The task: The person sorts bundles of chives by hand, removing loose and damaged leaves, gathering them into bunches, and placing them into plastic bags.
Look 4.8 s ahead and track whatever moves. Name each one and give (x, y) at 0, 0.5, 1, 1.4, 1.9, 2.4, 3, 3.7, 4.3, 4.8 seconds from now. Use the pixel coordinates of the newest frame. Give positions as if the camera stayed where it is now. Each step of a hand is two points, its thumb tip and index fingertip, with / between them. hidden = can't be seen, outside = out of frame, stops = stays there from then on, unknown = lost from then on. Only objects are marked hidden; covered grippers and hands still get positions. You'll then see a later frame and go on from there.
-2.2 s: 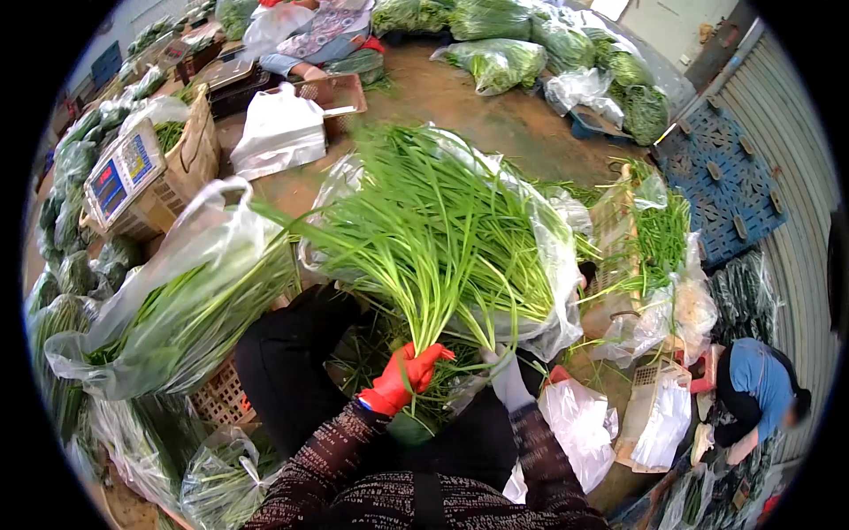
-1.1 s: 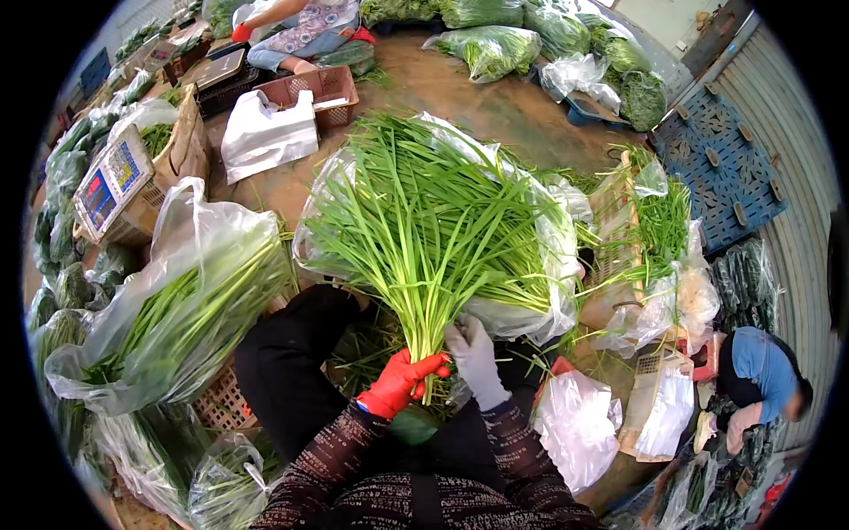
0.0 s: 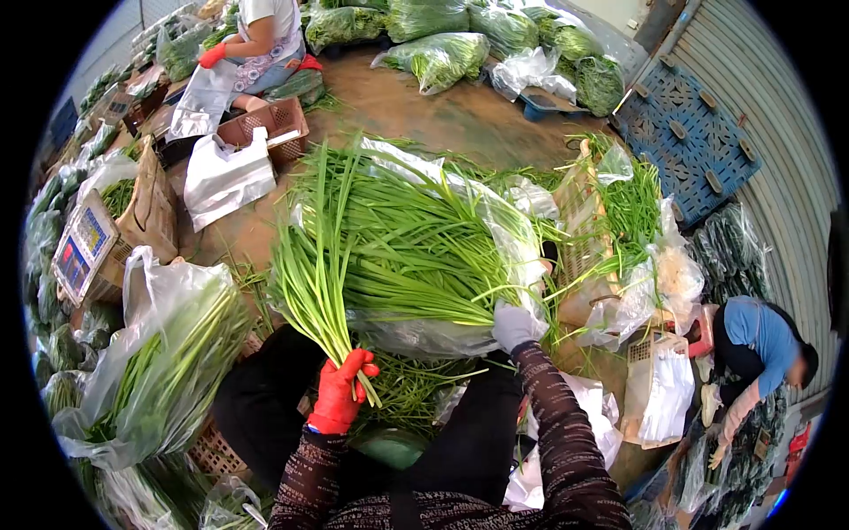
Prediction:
bunch of chives: (318, 272) (354, 270) (407, 307) (397, 314) (390, 300) (355, 297) (327, 277) (333, 281) (346, 286) (377, 283)
handful of chives: hidden hidden hidden hidden hidden hidden (456, 296) (487, 261) (448, 258) hidden
left hand: (357, 352)/(365, 358) (408, 377)/(417, 382) (428, 397)/(450, 396) (432, 404)/(445, 398) (444, 411)/(440, 430) (399, 381)/(402, 356) (374, 364)/(380, 345) (383, 372)/(391, 350) (409, 364)/(412, 346) (399, 372)/(427, 371)
right hand: (498, 323)/(502, 310) (506, 333)/(506, 324) (422, 408)/(422, 416) (441, 394)/(448, 397) (403, 401)/(402, 397) (431, 402)/(440, 391) (487, 300)/(510, 275) (503, 315)/(499, 304) (461, 339)/(467, 326) (412, 374)/(440, 349)

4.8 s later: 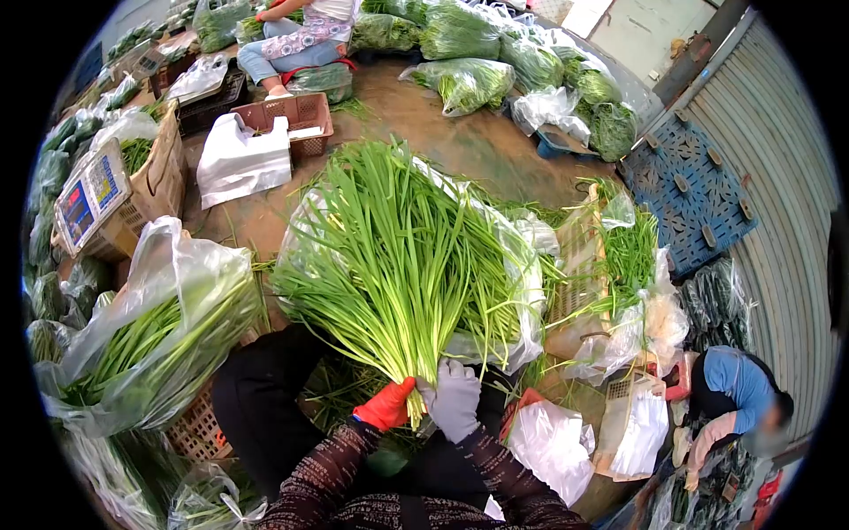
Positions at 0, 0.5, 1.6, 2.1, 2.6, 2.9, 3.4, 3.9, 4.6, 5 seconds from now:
bunch of chives: (395, 291) (367, 303) (342, 224) (353, 8) (395, 279) (394, 292) (392, 286) (468, 320) (486, 360) (624, 349)
single chive stalk: hidden hidden (630, 278) (585, 303) (464, 346) (453, 357) hidden hidden hidden hidden
left hand: (407, 379)/(430, 381) (393, 403)/(402, 384) (364, 353)/(387, 293) outside (397, 369)/(412, 357) (401, 387)/(409, 382) (404, 394)/(398, 382) (430, 435)/(431, 395) (440, 434)/(424, 436) (373, 442)/(378, 413)
right hand: (417, 382)/(446, 362) (400, 397)/(409, 380) (643, 308)/(629, 299) (573, 346)/(562, 336) (459, 371)/(453, 368) (415, 379)/(424, 371) (446, 401)/(439, 393) (443, 391)/(418, 388) (462, 428)/(447, 426) (605, 429)/(583, 410)

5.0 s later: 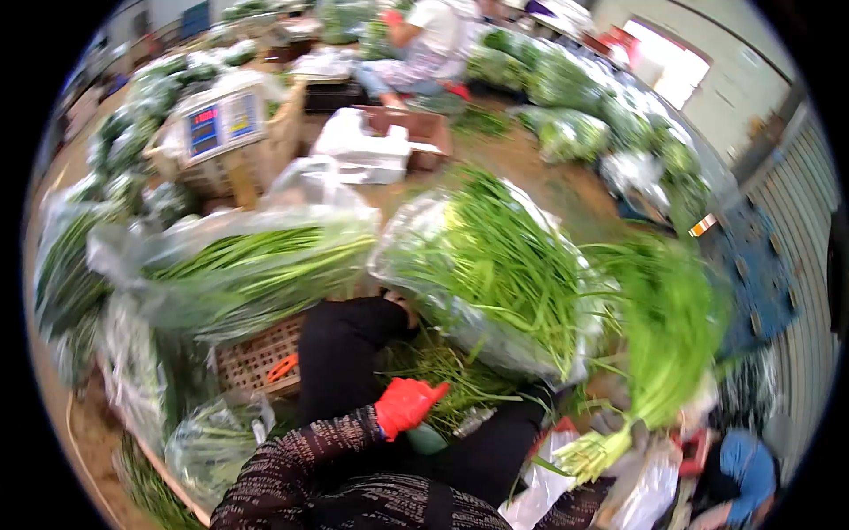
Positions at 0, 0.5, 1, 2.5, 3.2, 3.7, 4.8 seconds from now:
bunch of chives: (663, 358) (543, 343) (551, 320) (264, 276) (273, 298) hidden hidden
clear plastic bag of chives: (245, 265) (245, 265) (258, 258) (216, 321) (256, 322) (270, 285) (244, 237)
left hand: (428, 413)/(442, 388) (233, 297)/(205, 256) (164, 260)/(161, 258) (138, 389)/(122, 324) (233, 354)/(195, 296) (228, 287)/(215, 278) (117, 209)/(123, 207)
right hand: (638, 426)/(623, 407) (534, 349)/(516, 353) (552, 315)/(531, 312) (205, 297)/(206, 295) (266, 242)/(263, 243) (375, 276)/(376, 264) (350, 124)/(352, 101)

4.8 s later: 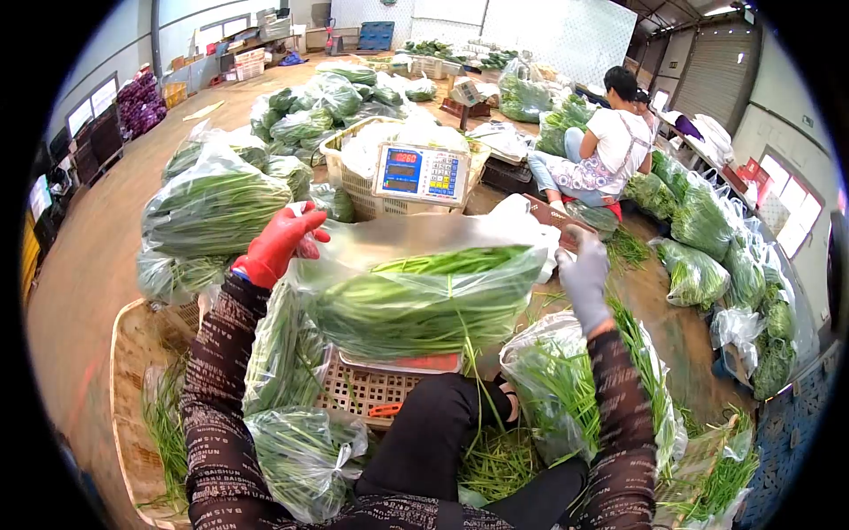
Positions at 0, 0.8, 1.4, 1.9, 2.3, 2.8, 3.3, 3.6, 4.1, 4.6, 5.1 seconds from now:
bunch of chives: hidden (587, 312) (533, 454) (526, 446) (535, 448) (538, 449) (601, 449) (645, 400) (617, 411) (621, 413) (588, 411)
left hand: (321, 214)/(319, 211) (326, 304)/(323, 268) (545, 461)/(562, 480) (539, 450)/(544, 454) (547, 458)/(552, 463) (552, 463)/(563, 465) (609, 475)/(612, 488) (675, 439)/(671, 444) (617, 449)/(620, 456) (618, 463)/(616, 471) (585, 456)/(588, 469)
right hand: (560, 248)/(568, 229) (640, 322)/(635, 313) (506, 498)/(524, 471) (612, 481)/(636, 475) (640, 481)/(647, 474) (677, 473)/(672, 476) (592, 498)/(603, 486) (644, 490)/(650, 475) (603, 473)/(601, 474) (595, 488)/(596, 489) (597, 511)/(605, 501)

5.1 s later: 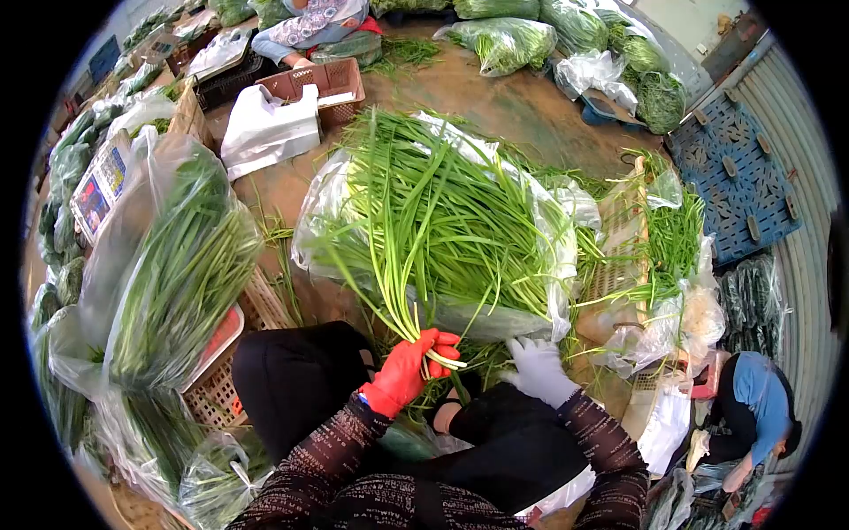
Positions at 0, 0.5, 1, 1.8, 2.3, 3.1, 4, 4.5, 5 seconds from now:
bunch of chives: (391, 272) (344, 259) (397, 268) (304, 269) (285, 279) (308, 283) (384, 297) (360, 321) (404, 304)
large handful of chives: hidden hidden hidden (441, 188) (542, 151) (463, 222) (463, 222) hidden hidden
left hand: (428, 331)/(451, 339) (384, 316)/(413, 323) (427, 333)/(441, 334) (382, 310)/(407, 308) (362, 311)/(390, 314) (369, 308)/(387, 307) (432, 344)/(434, 349) (410, 351)/(435, 346) (423, 368)/(433, 364)
right hand: (515, 368)/(518, 350) (479, 368)/(488, 349) (420, 387)/(430, 384) (456, 221)/(474, 194) (537, 200)/(558, 178) (540, 200)/(548, 185) (432, 321)/(439, 325) (462, 350)/(443, 357) (435, 363)/(448, 368)

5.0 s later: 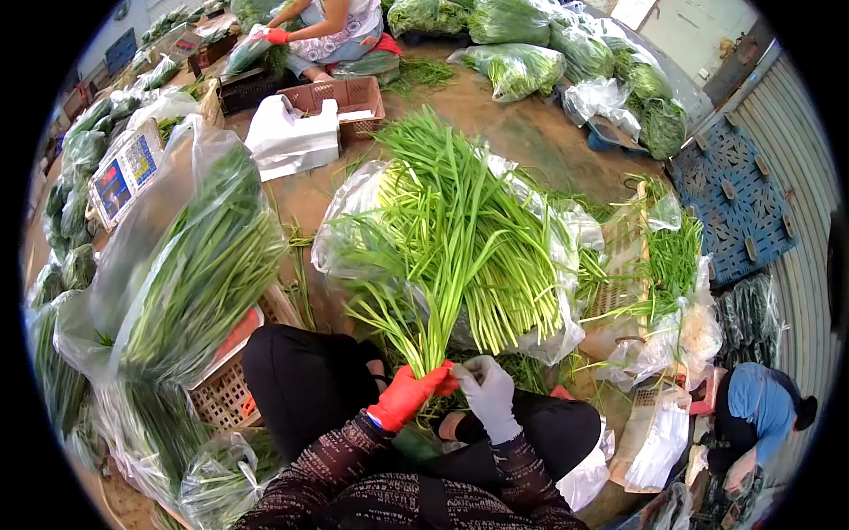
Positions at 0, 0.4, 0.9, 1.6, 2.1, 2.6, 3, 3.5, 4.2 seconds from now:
bunch of chives: (427, 311) (427, 320) (406, 310) (409, 304) (397, 295) (372, 293) (367, 287) (387, 303) (436, 307)
handful of chives: hidden hidden hidden hidden hidden (486, 272) (534, 245) (521, 265) hidden
left hand: (443, 372)/(452, 369) (443, 375)/(448, 372) (428, 371)/(432, 372) (432, 367)/(436, 364) (409, 368)/(426, 363) (406, 338)/(426, 330) (406, 341)/(427, 332) (434, 361)/(453, 354) (455, 385)/(462, 372)
right hand: (456, 367)/(466, 372) (456, 370)/(460, 375) (438, 394)/(446, 381) (547, 353)/(544, 356) (443, 365)/(448, 318) (478, 334)/(509, 331) (548, 340)/(548, 340) (508, 363)/(504, 369) (465, 369)/(472, 372)

